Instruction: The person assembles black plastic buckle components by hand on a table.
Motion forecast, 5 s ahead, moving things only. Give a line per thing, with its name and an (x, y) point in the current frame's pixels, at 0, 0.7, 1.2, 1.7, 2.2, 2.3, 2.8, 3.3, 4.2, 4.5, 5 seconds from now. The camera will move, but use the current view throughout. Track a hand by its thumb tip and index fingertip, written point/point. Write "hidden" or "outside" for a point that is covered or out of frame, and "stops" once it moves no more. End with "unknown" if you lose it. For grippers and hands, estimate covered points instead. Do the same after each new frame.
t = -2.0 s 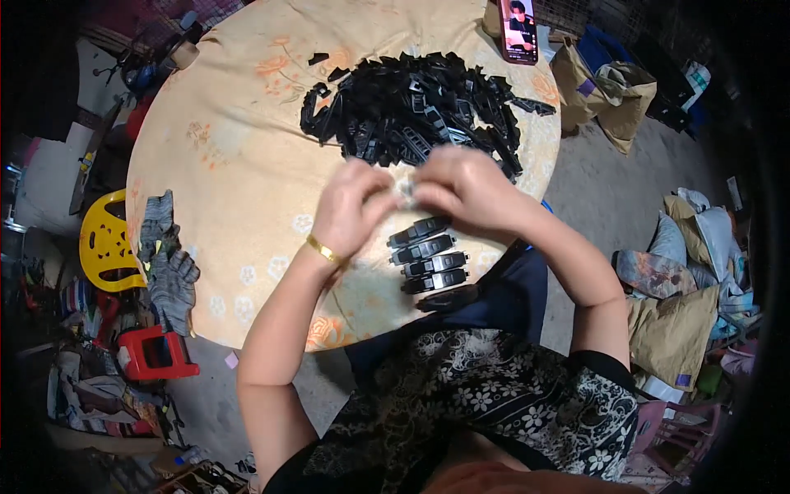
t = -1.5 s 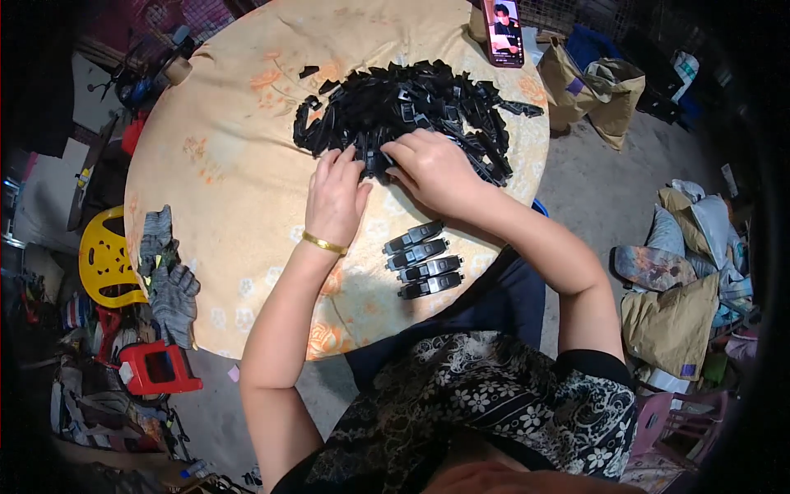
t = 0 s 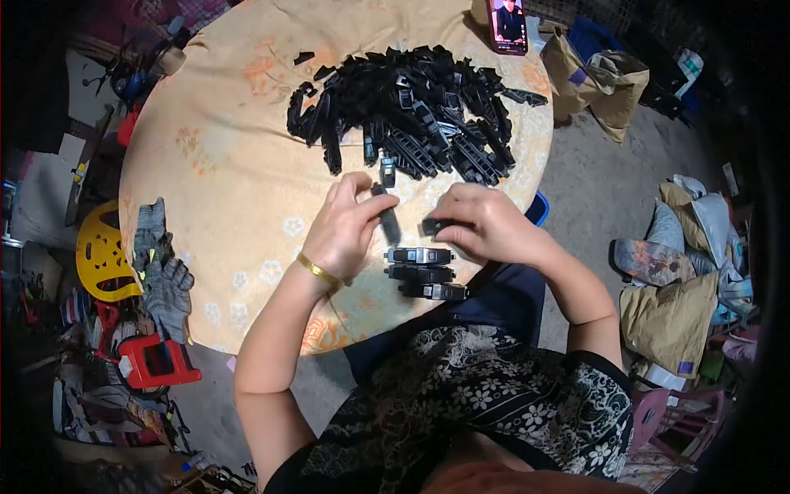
black plastic buckle: (386, 215) (407, 232) (425, 256) stops
black plastic buckle: hidden hidden hidden (477, 215) (459, 225) (454, 221) (420, 221) (405, 219) (418, 240) stops
left hand: (377, 217)/(387, 198) (403, 246)/(394, 234) (432, 223)/(441, 192) (445, 223)/(468, 201) (432, 227)/(442, 211) (423, 225)/(434, 209) (402, 230)/(401, 214) (405, 229)/(397, 216) (386, 199)/(375, 167) (383, 192)/(388, 166) (384, 191)/(364, 157)
right hand: (442, 241)/(434, 220) (426, 245)/(422, 224) (456, 208)/(463, 189) (528, 113)/(530, 97) (469, 92)/(472, 79) (440, 91)/(441, 76) (472, 71)/(474, 61) (436, 218)/(427, 196) (412, 178)/(411, 154) (412, 197)/(412, 180) (473, 80)/(484, 80)

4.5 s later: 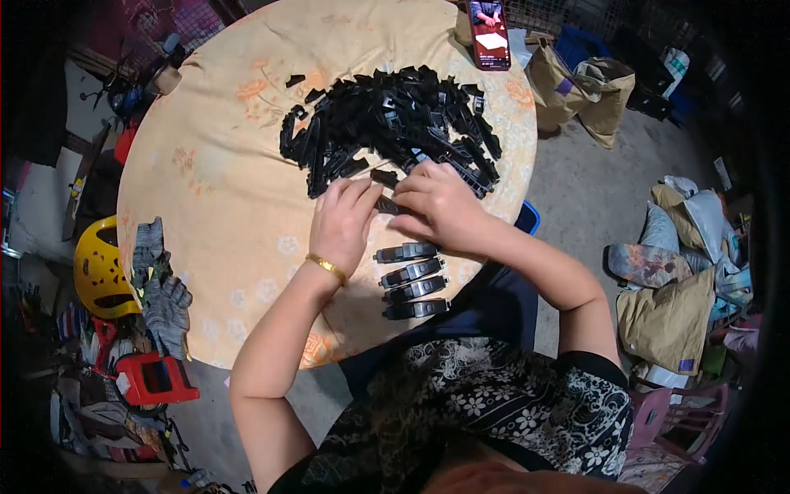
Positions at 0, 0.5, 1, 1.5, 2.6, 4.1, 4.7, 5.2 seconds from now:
black plastic buckle: hidden (369, 208) (386, 217) (385, 220) (389, 258) stops
black plastic buckle: hidden hidden hidden hidden (371, 202) (383, 223) (410, 241) (410, 241)
left hand: (375, 210)/(379, 185) (375, 210)/(356, 177) (380, 228)/(370, 217) (383, 231)/(376, 217) (392, 220)/(386, 203) (385, 234)/(375, 222) (308, 188)/(323, 164) (329, 213)/(329, 191)
right hand: (403, 214)/(402, 198) (460, 97)/(471, 97) (463, 92)/(456, 87) (407, 217)/(402, 204) (415, 195)/(410, 182) (413, 228)/(405, 212) (366, 178)/(355, 164) (409, 225)/(398, 212)

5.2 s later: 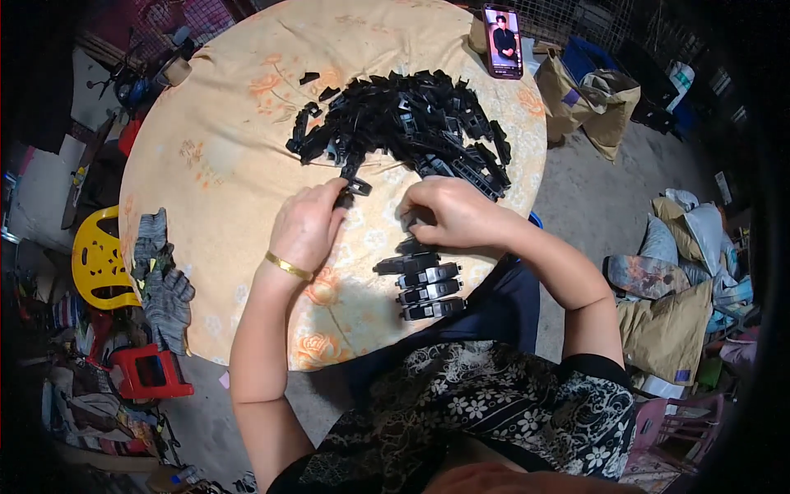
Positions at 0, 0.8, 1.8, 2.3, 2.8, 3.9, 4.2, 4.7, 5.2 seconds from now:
black plastic buckle: (344, 198) (377, 227) (416, 250) stops
black plastic buckle: hidden hidden (370, 198) (392, 226) (389, 221) (391, 239) stops
black plastic buckle: hidden hidden hidden hidden hidden hidden hidden (344, 184) (364, 183)
left hand: (340, 212)/(340, 190) (368, 243)/(361, 228) (358, 221)/(375, 194) (376, 232)/(375, 212) (379, 230)/(376, 216) (374, 227)/(368, 215) (320, 146)/(318, 126) (340, 191)/(340, 174) (355, 198)/(351, 179)
right hand: (420, 227)/(409, 214) (413, 228)/(406, 211) (393, 203)/(387, 189) (411, 206)/(403, 180) (416, 212)/(404, 193) (392, 213)/(385, 198) (359, 167)/(362, 158) (389, 194)/(394, 187) (383, 191)/(387, 171)

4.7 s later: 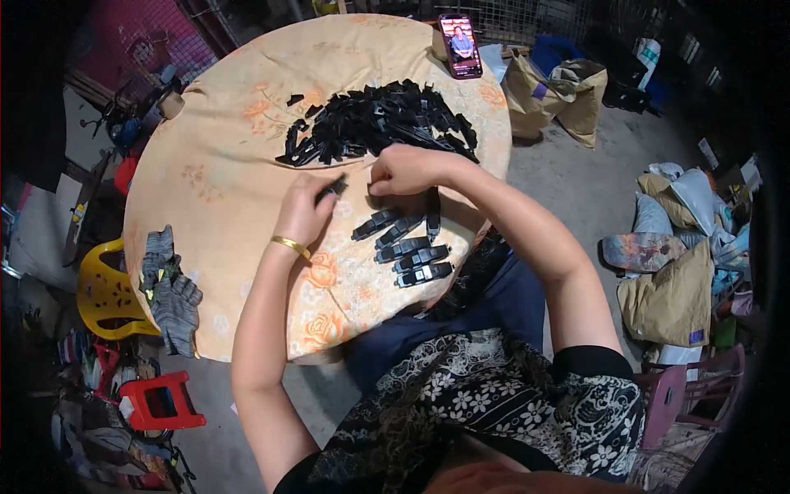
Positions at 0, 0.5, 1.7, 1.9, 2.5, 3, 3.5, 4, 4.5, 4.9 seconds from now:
black plastic buckle: (375, 224) (375, 224) (375, 224) (394, 216) hidden hidden hidden hidden hidden hidden
black plastic buckle: (331, 189) (349, 186) (369, 210) hidden hidden hidden hidden hidden hidden hidden
black plastic buckle: hidden hidden hidden hidden hidden hidden hidden (436, 142) (425, 170) (412, 175)
pile of black plastic buckle parts: (383, 121) (383, 121) (383, 121) (378, 126) (370, 129) (366, 124) (352, 124) stops
left hand: (328, 195)/(327, 181) (342, 200)/(337, 184) (367, 223)/(360, 202) (419, 252)/(403, 197) (505, 297)/(510, 256) (444, 208)/(448, 175) (394, 181)/(399, 169) (422, 172)/(422, 157) (407, 204)/(409, 195) (402, 217)/(400, 202)
right hand: (371, 192)/(376, 186) (366, 191)/(368, 174) (387, 201)/(381, 188) (455, 164)/(456, 129) (406, 184)/(410, 128) (415, 92)/(413, 78) (404, 120)/(406, 100) (454, 168)/(454, 155) (461, 188)/(456, 171) (437, 198)/(437, 192)

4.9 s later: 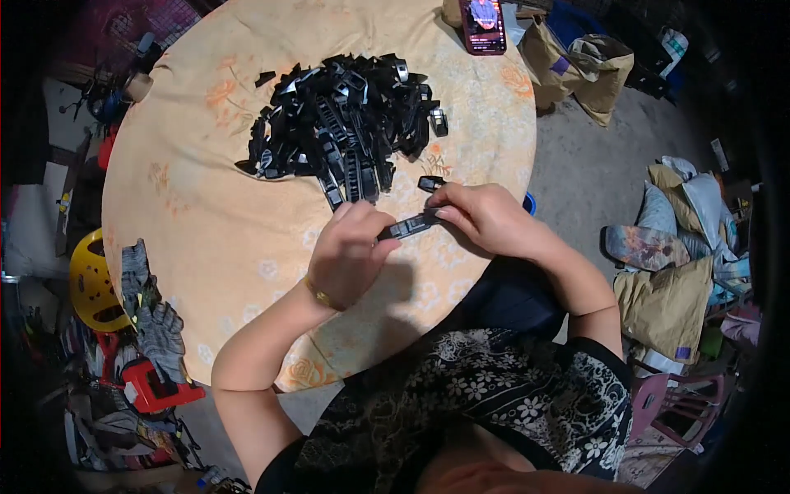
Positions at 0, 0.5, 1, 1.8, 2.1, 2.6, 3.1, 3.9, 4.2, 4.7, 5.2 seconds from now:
black plastic buckle: (409, 226) (416, 228) (412, 227) (419, 261) stops
black plastic buckle: hidden hidden hidden (353, 174) (362, 183) (412, 224) (422, 241) stops
small black buckle cap: (431, 184) (431, 184) (431, 184) (435, 187) (458, 195) (439, 219) hidden hidden hidden hidden hidden
left hand: (396, 240)/(394, 223) (396, 241)/(396, 228) (397, 242)/(395, 228) (359, 199)/(345, 164) (348, 185)/(353, 176) (393, 235)/(391, 219) (401, 234)/(398, 223) (388, 191)/(381, 164) (369, 190)/(362, 171) (386, 228)/(398, 200) (403, 234)/(397, 224)
right hand: (439, 219)/(440, 207) (444, 228)/(436, 211) (446, 231)/(438, 207) (435, 197)/(432, 178) (460, 207)/(452, 184) (448, 230)/(440, 211) (431, 222)/(424, 201) (424, 186)/(425, 175) (437, 207)/(429, 186) (440, 210)/(432, 189) (432, 232)/(425, 215)

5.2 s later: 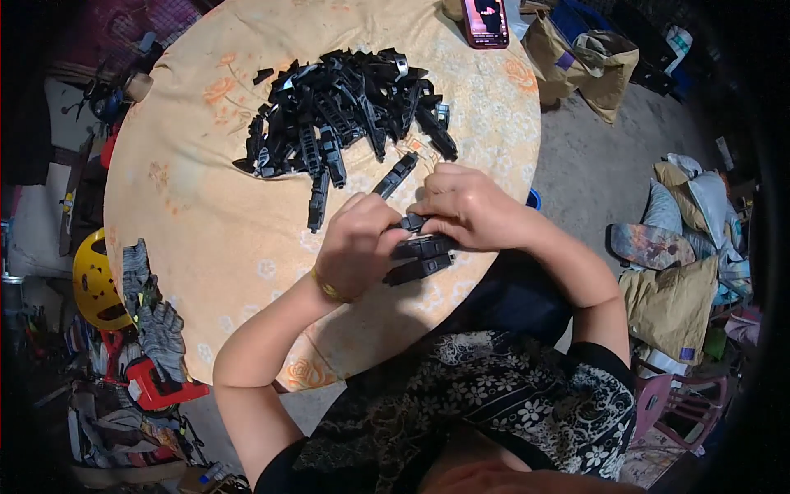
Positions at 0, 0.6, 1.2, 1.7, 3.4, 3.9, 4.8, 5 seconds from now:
black plastic buckle: (410, 224) (424, 263) stops
black plastic buckle: (395, 177) (393, 185) (398, 207) (399, 212) (423, 245) stops
black plastic buckle: hidden hidden hidden hidden (406, 192) (419, 212) stops
left hand: (402, 232)/(396, 222) (377, 198)/(402, 174) (392, 220)/(382, 206) (401, 224)/(394, 213) (395, 206)/(387, 192) (409, 206)/(402, 183) (389, 196)/(384, 173) (396, 197)/(389, 181)
right hand: (431, 230)/(424, 212) (454, 125)/(439, 111) (427, 205)/(417, 182) (423, 221)/(414, 200) (438, 194)/(429, 173) (430, 140)/(422, 127) (454, 163)/(451, 141) (440, 188)/(433, 163)

